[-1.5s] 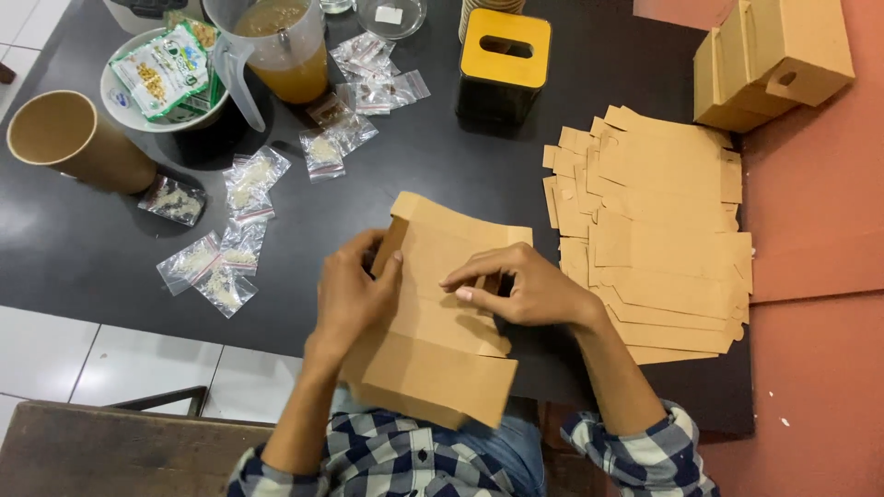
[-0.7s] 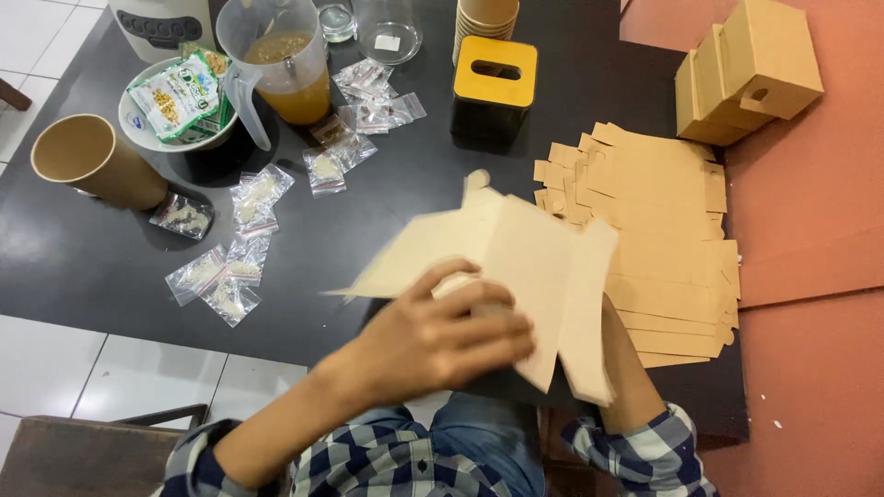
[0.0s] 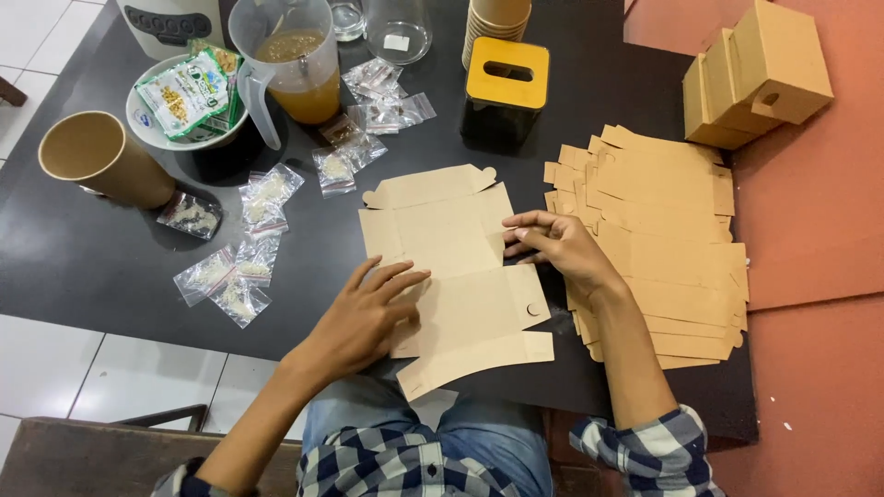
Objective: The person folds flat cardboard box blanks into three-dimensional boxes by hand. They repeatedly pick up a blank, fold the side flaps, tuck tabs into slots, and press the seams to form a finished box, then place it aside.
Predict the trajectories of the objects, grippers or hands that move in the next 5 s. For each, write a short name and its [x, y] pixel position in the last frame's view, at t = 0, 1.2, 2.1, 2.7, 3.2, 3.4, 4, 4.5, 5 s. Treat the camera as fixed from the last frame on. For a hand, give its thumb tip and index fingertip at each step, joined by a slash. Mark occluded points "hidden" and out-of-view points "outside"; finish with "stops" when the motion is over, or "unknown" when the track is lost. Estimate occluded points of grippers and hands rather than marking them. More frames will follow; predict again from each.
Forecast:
flat cardboard box blank: [453, 276] [436, 279] stops
left hand: [394, 319]/[409, 325] [482, 381]/[478, 286] [483, 374]/[477, 281] stops
right hand: [518, 233]/[505, 221] [475, 285]/[464, 229] [477, 291]/[461, 233] [477, 289]/[461, 233] [477, 283]/[461, 226] [476, 280]/[461, 226] [478, 280]/[462, 228] [476, 286]/[462, 224] [477, 259]/[470, 222]

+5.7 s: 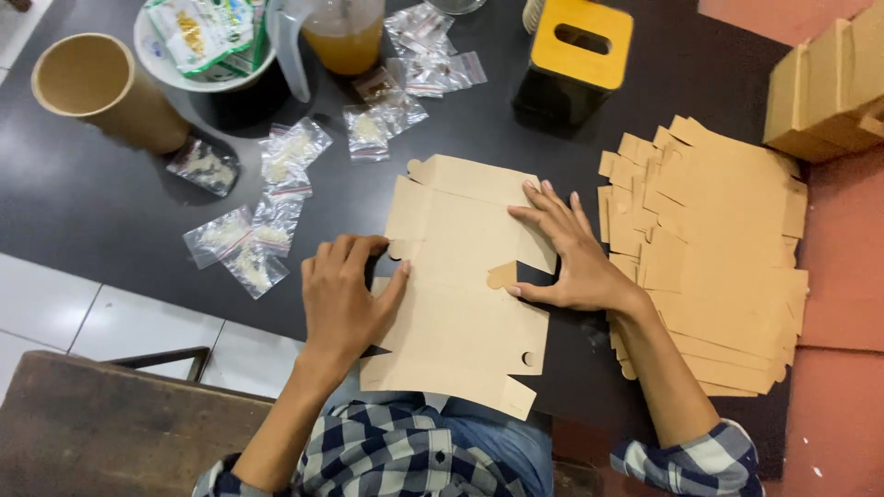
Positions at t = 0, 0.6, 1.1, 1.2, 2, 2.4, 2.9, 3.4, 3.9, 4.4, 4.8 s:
flat cardboard box blank: [460, 280] [474, 289] [474, 292] [473, 291] [477, 287] [478, 288] [479, 287] [479, 287] [479, 288] [479, 293] [482, 330]
left hand: [406, 267]/[386, 249] [436, 287]/[439, 273] [429, 262]/[429, 248] [427, 258]/[429, 244] [423, 291]/[430, 243] [435, 260]/[430, 231] [421, 290]/[430, 241] [434, 265]/[430, 231] [424, 283]/[430, 239] [432, 267]/[440, 245] [419, 319]/[425, 300]
right hand: [506, 296]/[506, 212] [511, 262]/[484, 236] [506, 274]/[452, 283] [506, 274]/[450, 282] [506, 286]/[449, 298] [495, 282]/[449, 295] [497, 283]/[451, 295] [494, 284]/[452, 296] [496, 284]/[451, 295] [542, 268]/[496, 262] [553, 317]/[537, 313]

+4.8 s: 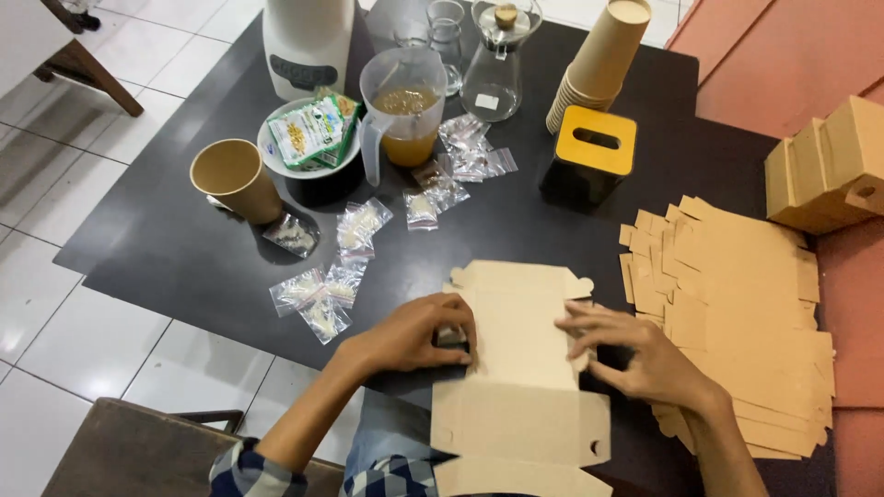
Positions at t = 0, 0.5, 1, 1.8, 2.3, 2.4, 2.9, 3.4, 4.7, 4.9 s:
flat cardboard box blank: [521, 376] [555, 400] [508, 346] [509, 336] stops
left hand: [466, 364]/[471, 346] [453, 341]/[451, 346] [443, 332]/[437, 340] [502, 355]/[483, 330] [559, 415]/[547, 337] [563, 417]/[548, 337] [566, 410]/[544, 334] stops
right hand: [585, 366]/[570, 362] [632, 361]/[627, 353] [573, 353]/[562, 359] [578, 323]/[552, 330] [557, 347]/[553, 336] [551, 346]/[565, 328] [544, 341]/[564, 315] [547, 340]/[567, 316] [544, 347]/[565, 315] [543, 346]/[568, 316]

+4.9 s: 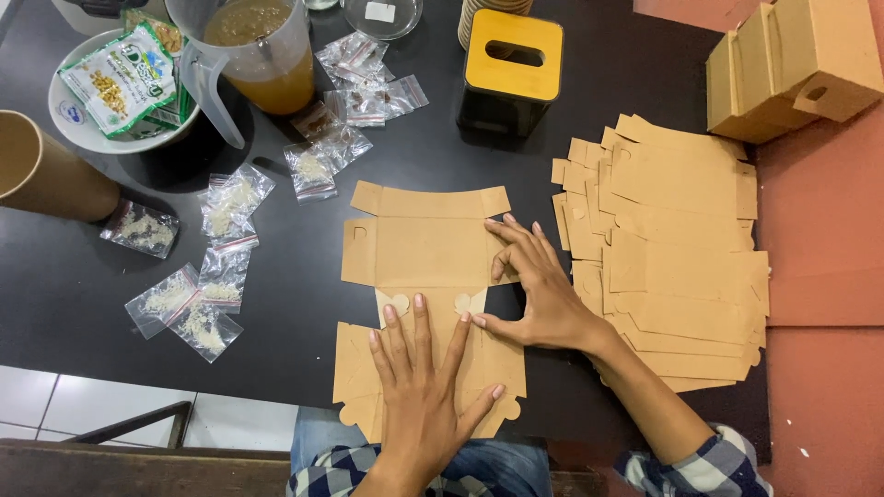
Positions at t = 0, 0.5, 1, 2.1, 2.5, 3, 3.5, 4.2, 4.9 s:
left hand: [503, 384]/[467, 310] [504, 384]/[467, 310] [503, 384]/[470, 311] [365, 334]/[367, 302] [373, 327]/[363, 280] [369, 297]/[361, 276] [369, 325]/[360, 278] [370, 324]/[360, 277] [367, 299]/[361, 277]
right hand: [471, 320]/[497, 282] [482, 292]/[502, 277] [475, 317]/[496, 277] [461, 307]/[391, 310] [455, 304]/[391, 314] [450, 302]/[390, 315] stops

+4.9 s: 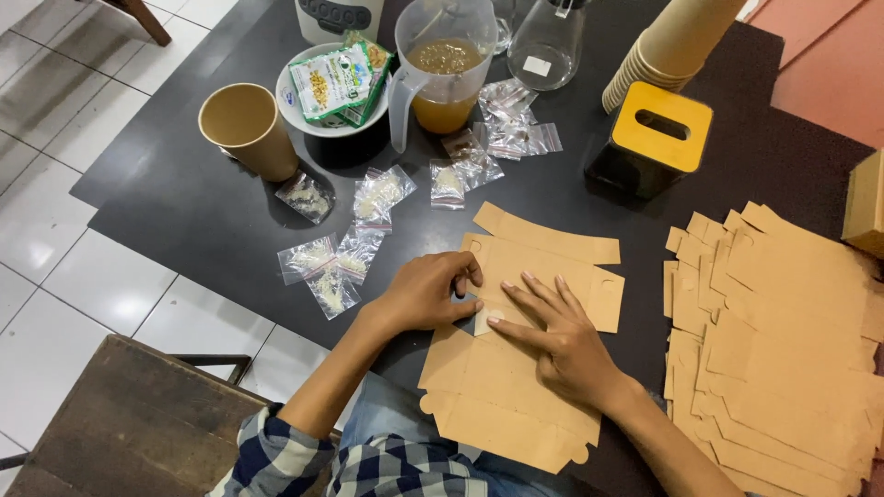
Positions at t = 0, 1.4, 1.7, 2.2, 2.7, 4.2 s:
flat cardboard box blank: [522, 334] [523, 334] [525, 337] [536, 344] [527, 325] [545, 334]
left hand: [474, 306]/[473, 285] [476, 329]/[477, 283] [477, 324]/[479, 283] [497, 349]/[479, 319] [474, 292]/[473, 286] [484, 371]/[483, 346]
right hand: [545, 330]/[489, 326] [550, 334]/[489, 322] [548, 333]/[492, 326] [595, 313]/[563, 333] [576, 350]/[568, 368] [618, 292]/[591, 276]

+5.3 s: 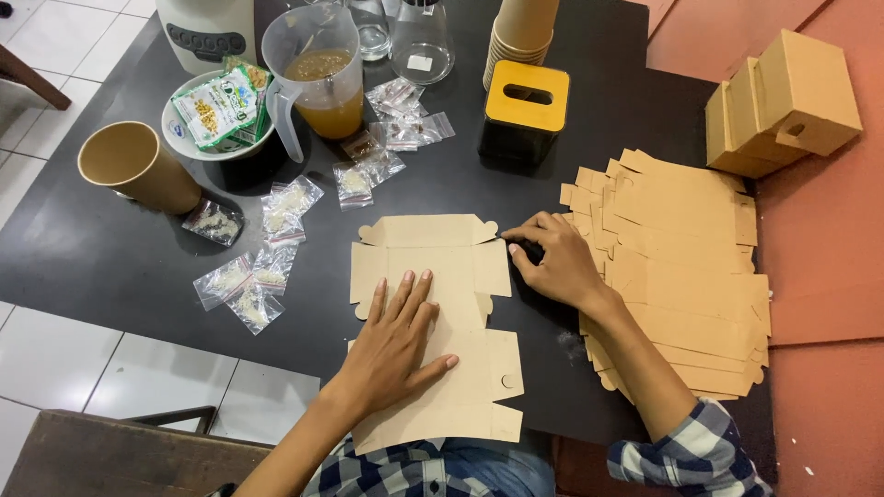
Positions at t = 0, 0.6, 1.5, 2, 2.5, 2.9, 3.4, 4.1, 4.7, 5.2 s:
flat cardboard box blank: [435, 329] [437, 324] [441, 311] [440, 314] stops
left hand: [461, 359]/[439, 314] [459, 274]/[463, 240] [473, 273]/[482, 212] [472, 273]/[483, 213] [472, 274]/[483, 213] [472, 271]/[484, 213] [472, 273]/[483, 213] [402, 253]/[376, 235] [407, 287]/[379, 261] [407, 295]/[373, 263]
right hand: [515, 250]/[506, 239] [504, 257]/[490, 228] [476, 267]/[482, 218] [472, 298]/[478, 229] [483, 258]/[485, 225] [474, 289]/[479, 221] [473, 289]/[478, 220] [475, 272]/[470, 233] [468, 257]/[449, 250] [472, 258]/[437, 250]

